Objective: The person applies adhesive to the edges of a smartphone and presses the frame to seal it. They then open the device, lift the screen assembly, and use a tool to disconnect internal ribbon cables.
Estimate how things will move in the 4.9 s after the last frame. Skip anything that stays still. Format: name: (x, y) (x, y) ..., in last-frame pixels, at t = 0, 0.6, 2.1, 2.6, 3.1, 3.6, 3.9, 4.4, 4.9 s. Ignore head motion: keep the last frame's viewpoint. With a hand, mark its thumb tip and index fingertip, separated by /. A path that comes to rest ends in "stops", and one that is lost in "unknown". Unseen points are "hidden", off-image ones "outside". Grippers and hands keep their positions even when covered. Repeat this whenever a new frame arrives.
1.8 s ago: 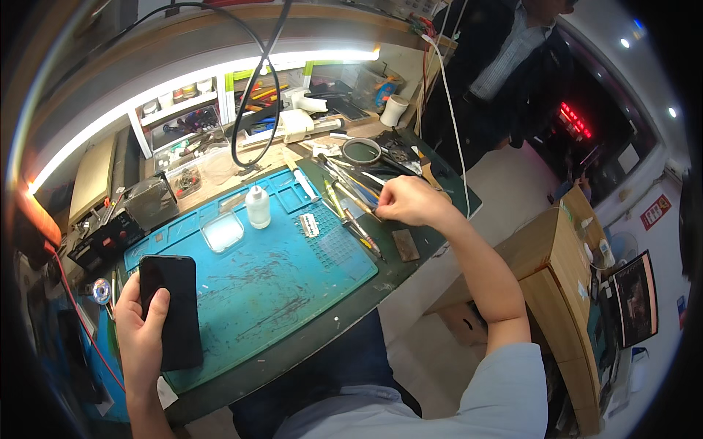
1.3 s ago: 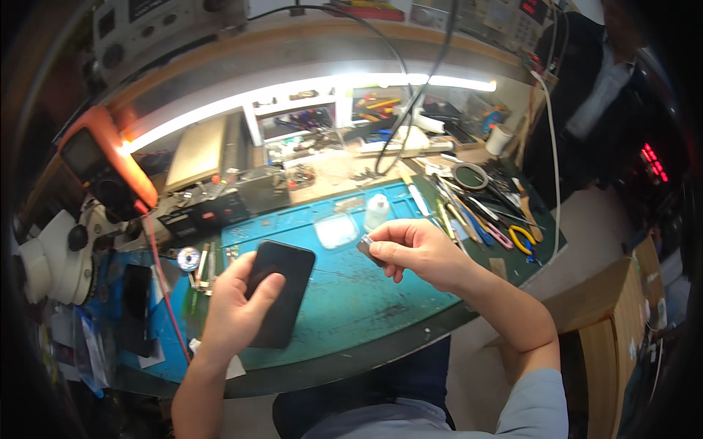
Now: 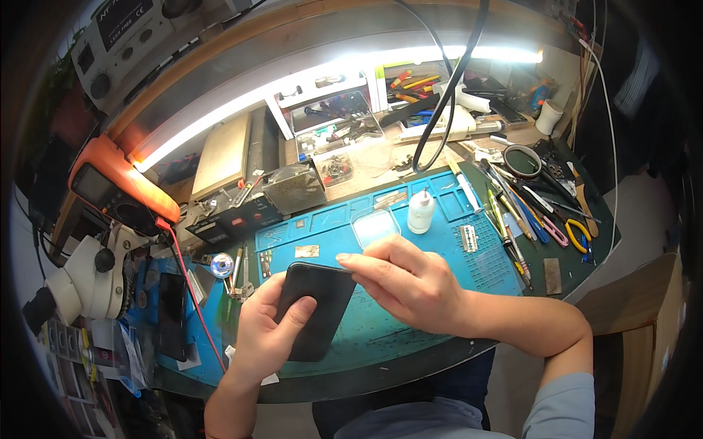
thin metal pry blade: (345, 269) (345, 272) (339, 278) (333, 278) (335, 285) stops
left hand: (311, 301)/(313, 276) (312, 300)/(313, 277) (317, 309)/(315, 282) (314, 312)/(313, 282) (315, 314)/(313, 284) (317, 314)/(316, 288) (318, 315)/(315, 287) (319, 315)/(316, 289) (318, 317)/(313, 292)
right hand: (365, 278)/(348, 260) (363, 279)/(354, 267) (357, 290)/(348, 281) (353, 281)/(346, 274) (353, 289)/(346, 284) (344, 295)/(338, 285) (342, 289)/(335, 282) (343, 287)/(339, 284) (342, 289)/(339, 287)

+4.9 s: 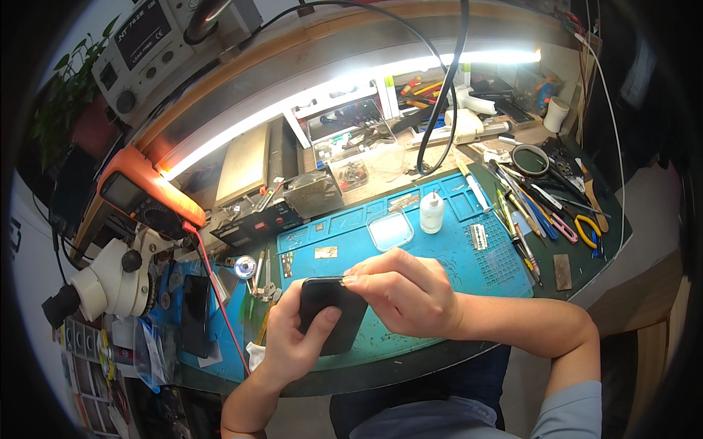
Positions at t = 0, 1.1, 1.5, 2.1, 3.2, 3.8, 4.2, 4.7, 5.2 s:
black smartphone: (333, 313) (331, 314) (332, 314) (332, 312) (322, 335) (323, 338) (325, 339) (326, 341) (324, 350)
thin metal pry blade: (346, 281) (344, 297) (346, 299) (346, 296) (339, 335) (339, 340) (341, 343) (343, 346) (339, 360)
left hand: (336, 311)/(331, 289) (335, 319)/(326, 293) (337, 320)/(328, 294) (338, 319)/(328, 292) (332, 332)/(317, 311) (336, 335)/(319, 317) (335, 340)/(323, 320) (335, 342)/(323, 325) (337, 352)/(321, 337)
right hand: (358, 285)/(355, 281) (360, 298)/(356, 296) (364, 304)/(355, 296) (363, 298)/(355, 294) (361, 344)/(343, 334) (359, 336)/(343, 343) (364, 343)/(346, 347) (367, 347)/(347, 350) (364, 359)/(342, 365)

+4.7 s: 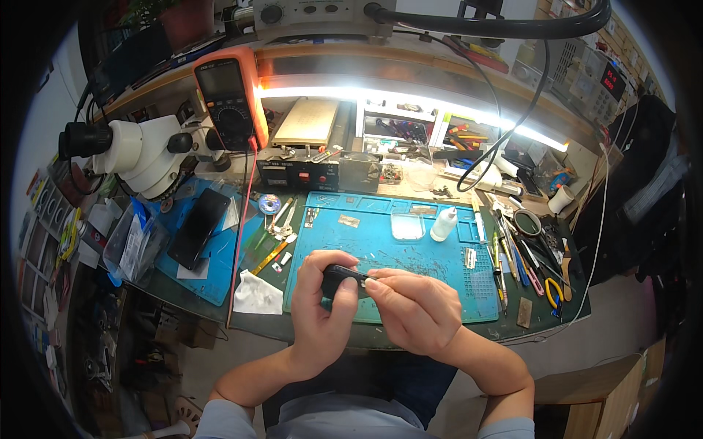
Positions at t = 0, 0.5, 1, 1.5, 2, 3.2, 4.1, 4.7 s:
black smartphone: (342, 280) (338, 287) (337, 291) (335, 293) (335, 294) (338, 293) (335, 299) (331, 304)
thin metal pry blade: (365, 282) (359, 292) (355, 298) (351, 304) (349, 306) (355, 300) (352, 309) (346, 316)
left hand: (348, 284)/(347, 265) (346, 294)/(343, 273) (343, 300)/(340, 279) (341, 305)/(339, 284) (338, 307)/(338, 286) (346, 302)/(343, 278) (341, 311)/(343, 285) (334, 317)/(342, 285)
right hand: (379, 293)/(373, 282) (374, 300)/(365, 292) (372, 306)/(361, 300) (368, 314)/(360, 303) (364, 319)/(356, 307) (374, 305)/(362, 303) (367, 314)/(361, 311) (363, 322)/(358, 314)

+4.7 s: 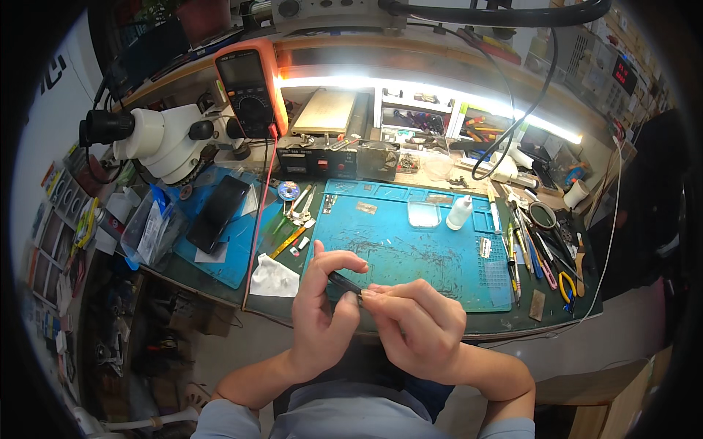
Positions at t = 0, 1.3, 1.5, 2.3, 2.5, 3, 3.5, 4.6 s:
black smartphone: (346, 285) (343, 286) (344, 274) (362, 263) (350, 278) (384, 232) (406, 236) (404, 243)
thin metal pry blade: (360, 296) (355, 299) (377, 291) (432, 268) (442, 264) stops
left hand: (349, 299)/(357, 267) (342, 297)/(359, 258) (342, 284)/(363, 242) (353, 251)/(378, 217) (332, 275)/(354, 254) (387, 313)/(414, 279) (391, 292)/(423, 263) (388, 292)/(395, 232)
right hand: (377, 303)/(372, 294) (372, 306)/(371, 296) (369, 297)/(370, 288) (390, 267)/(390, 247) (375, 243)/(365, 263) (383, 187)/(356, 206) (414, 182)/(381, 198) (418, 185)/(396, 180)

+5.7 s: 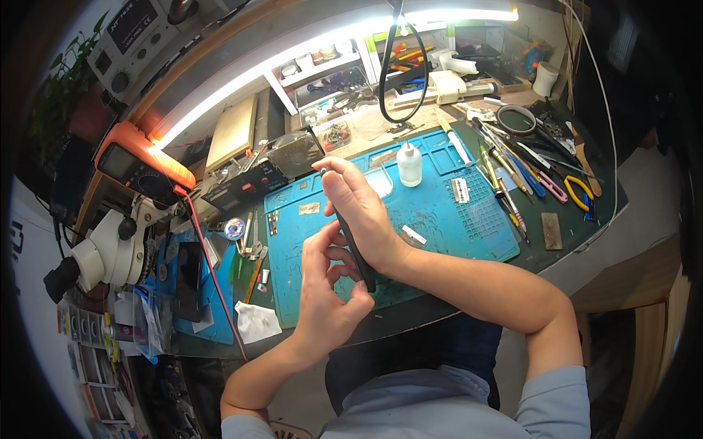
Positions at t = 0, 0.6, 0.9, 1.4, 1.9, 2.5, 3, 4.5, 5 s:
left hand: (357, 289)/(340, 225) (352, 272)/(331, 208) (349, 268)/(322, 203) (345, 261)/(317, 199) (342, 255)/(312, 195) (327, 237)/(307, 173) (319, 223)/(309, 174) (353, 261)/(325, 192) (354, 288)/(361, 238)
right hand: (327, 177)/(318, 171) (323, 179)/(312, 174) (318, 182)/(308, 173) (314, 186)/(305, 174) (313, 187)/(304, 179) (314, 190)/(298, 180) (314, 189)/(300, 179) (324, 172)/(315, 167) (331, 160)/(321, 162)

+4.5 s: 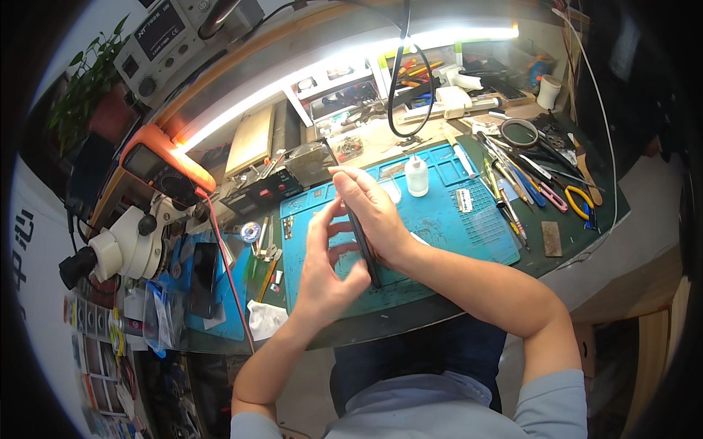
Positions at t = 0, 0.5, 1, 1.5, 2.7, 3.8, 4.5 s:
black smartphone: (360, 235) (362, 232) (341, 252) (291, 229) (313, 220) (333, 215) (341, 222)
left hand: (363, 263)/(339, 199) (362, 288)/(370, 241) (328, 291)/(336, 265) (243, 216)/(266, 205) (295, 218)/(290, 190) (365, 255)/(325, 202) (378, 265)/(330, 209)
right hand: (338, 180)/(329, 175) (344, 169)/(336, 171) (331, 189)/(323, 205) (317, 259)/(300, 218) (326, 224)/(316, 219) (330, 216)/(332, 197) (331, 218)/(332, 192)

